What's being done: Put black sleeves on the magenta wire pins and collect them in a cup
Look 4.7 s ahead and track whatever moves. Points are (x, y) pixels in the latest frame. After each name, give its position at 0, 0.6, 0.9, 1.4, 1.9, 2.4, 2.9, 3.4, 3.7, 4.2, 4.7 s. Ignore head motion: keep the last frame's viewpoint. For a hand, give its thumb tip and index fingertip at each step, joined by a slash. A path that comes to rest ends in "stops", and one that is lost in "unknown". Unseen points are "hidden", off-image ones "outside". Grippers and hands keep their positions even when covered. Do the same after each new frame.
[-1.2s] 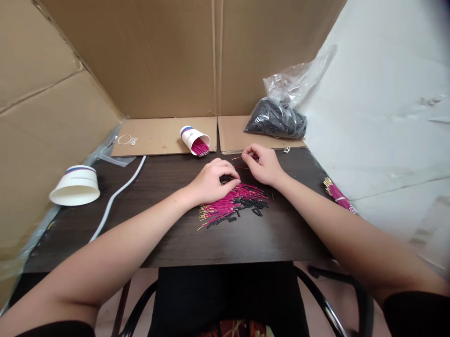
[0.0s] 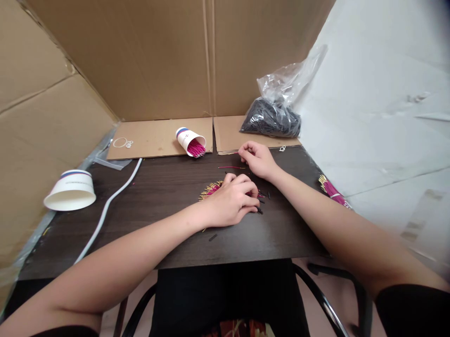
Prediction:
magenta wire with gold pin: (236, 154) (237, 153) (237, 154) (235, 154) (235, 155) (236, 154) (234, 157) (233, 160) (233, 160) (232, 164) (231, 166)
short black sleeve: (212, 237) (212, 237) (212, 237) (212, 237) (218, 198) (222, 171) (224, 160) (224, 162) (225, 163) (227, 165) (227, 167)
small bunch of black sleeves: (253, 203) (243, 184) (224, 177) stops
left hand: (258, 209)/(257, 211) (243, 182)/(244, 187) (223, 171)/(225, 173) (223, 236)/(211, 230) (212, 237)/(215, 245) (224, 174)/(222, 171) (224, 166)/(225, 164) (223, 166)/(225, 165) stops
right hand: (237, 151)/(241, 155) (237, 151)/(241, 155) (237, 152)/(241, 156) (238, 154)/(240, 157) (237, 154)/(239, 158) (236, 153)/(240, 157) (236, 155)/(240, 160) (237, 159)/(238, 162) (236, 159)/(238, 162) (234, 162)/(236, 166) (234, 162)/(236, 166)

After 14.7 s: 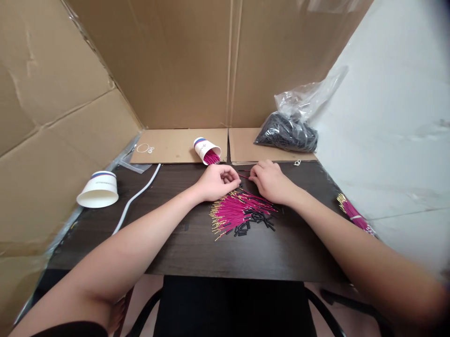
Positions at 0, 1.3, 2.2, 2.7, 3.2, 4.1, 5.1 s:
magenta wire with gold pin: hidden (246, 171) (247, 177) (246, 180) (245, 181) (247, 176) (247, 176)

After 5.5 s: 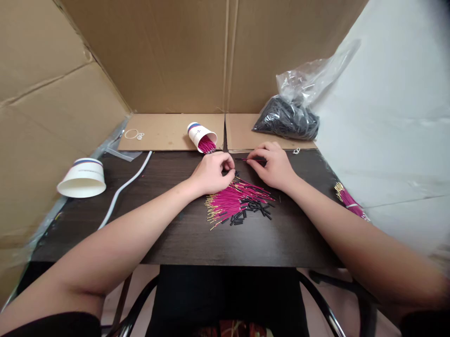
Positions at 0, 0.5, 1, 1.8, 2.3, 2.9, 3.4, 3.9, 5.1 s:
magenta wire with gold pin: hidden hidden (245, 178) (245, 163) (245, 162) (248, 165) (247, 167) (245, 166) (244, 164)
short black sleeve: hidden hidden hidden hidden (237, 174) (234, 164) stops
right hand: (248, 160)/(247, 161) (249, 164)/(251, 166) (247, 179)/(249, 182) (253, 165)/(250, 166) (250, 164)/(246, 167) (253, 167)/(250, 170) (253, 167)/(248, 170) (250, 168)/(245, 171) (248, 167)/(243, 169)

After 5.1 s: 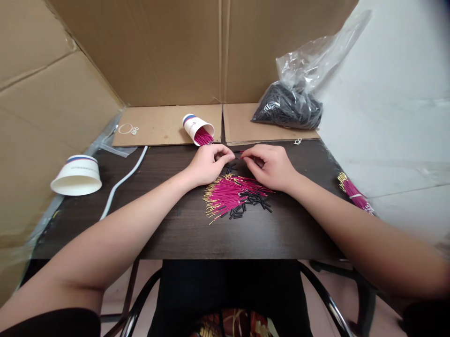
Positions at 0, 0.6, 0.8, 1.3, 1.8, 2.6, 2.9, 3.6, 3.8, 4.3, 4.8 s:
left hand: (234, 157)/(233, 160) (234, 155)/(234, 159) (234, 156)/(234, 159) (235, 156)/(234, 159) (229, 161)/(230, 160) (232, 166)/(230, 166) (233, 169)/(228, 169) (233, 168)/(231, 169) (232, 169)/(231, 169) (241, 179)/(241, 176) (239, 178)/(240, 177)
right hand: (247, 159)/(241, 162) (246, 157)/(239, 160) (246, 158)/(240, 161) (245, 158)/(240, 160) (245, 156)/(241, 157) (246, 179)/(250, 181) (246, 182)/(251, 183) (246, 165)/(248, 166) (244, 178)/(247, 179) (251, 183)/(256, 184) (252, 183)/(258, 186)

